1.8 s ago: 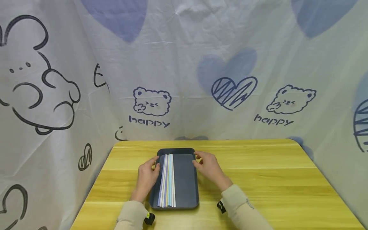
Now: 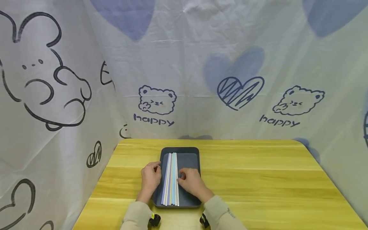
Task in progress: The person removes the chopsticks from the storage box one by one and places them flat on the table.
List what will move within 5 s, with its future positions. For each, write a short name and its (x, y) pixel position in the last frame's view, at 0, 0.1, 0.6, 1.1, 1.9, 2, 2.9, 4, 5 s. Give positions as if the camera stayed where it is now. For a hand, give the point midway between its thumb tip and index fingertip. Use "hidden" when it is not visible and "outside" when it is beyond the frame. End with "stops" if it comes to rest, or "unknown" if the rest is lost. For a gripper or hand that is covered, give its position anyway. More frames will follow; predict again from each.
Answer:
pale pink chopstick: (177, 178) (177, 178) (177, 178) (177, 178) (179, 178) (180, 178) (182, 175) (202, 166) (210, 171)
right hand: (178, 173) (178, 173) (174, 176) (175, 175) (179, 177) (179, 178) (181, 177) (199, 166) (208, 170)

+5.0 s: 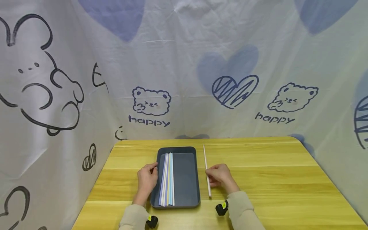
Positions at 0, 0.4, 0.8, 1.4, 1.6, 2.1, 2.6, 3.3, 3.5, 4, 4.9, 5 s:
right hand: (205, 170) (206, 172) (206, 173) (206, 174) (206, 174) (206, 174) (201, 168) (189, 167) (186, 168) (178, 171) (172, 179) (172, 179)

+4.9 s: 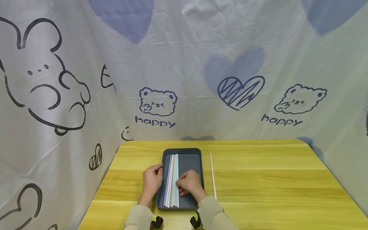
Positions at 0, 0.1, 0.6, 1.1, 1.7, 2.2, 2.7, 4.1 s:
pale pink chopstick: (178, 180) (178, 180) (179, 180) (180, 180) (181, 179) (182, 179) (185, 171) (214, 166)
right hand: (177, 179) (177, 180) (178, 181) (179, 181) (181, 180) (180, 182) (183, 174) (211, 167)

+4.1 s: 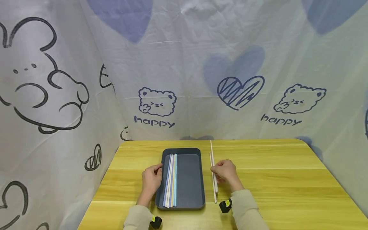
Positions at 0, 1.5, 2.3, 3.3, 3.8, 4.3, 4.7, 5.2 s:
pale pink chopstick: (214, 166) (221, 175) stops
right hand: (211, 167) (218, 174) (217, 172) (196, 165) (184, 170) (177, 179) stops

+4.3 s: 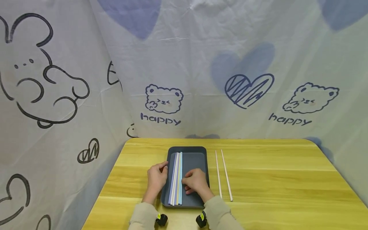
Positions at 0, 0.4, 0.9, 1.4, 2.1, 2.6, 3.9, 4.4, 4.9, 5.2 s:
light blue chopstick: (181, 178) (181, 178) (182, 178) (183, 177) (184, 177) (186, 176) (211, 164) (221, 165) (230, 169) (233, 170)
right hand: (182, 177) (180, 177) (181, 178) (181, 178) (183, 178) (185, 178) (208, 165) (218, 166) (228, 168) (230, 170)

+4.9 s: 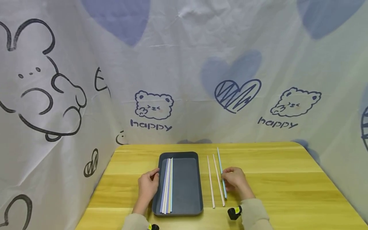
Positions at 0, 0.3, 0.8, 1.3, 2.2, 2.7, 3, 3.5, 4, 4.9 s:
right hand: (220, 172) (222, 174) (223, 175) (222, 177) (222, 176) (209, 170) (202, 169) (187, 171) (179, 176) (172, 183)

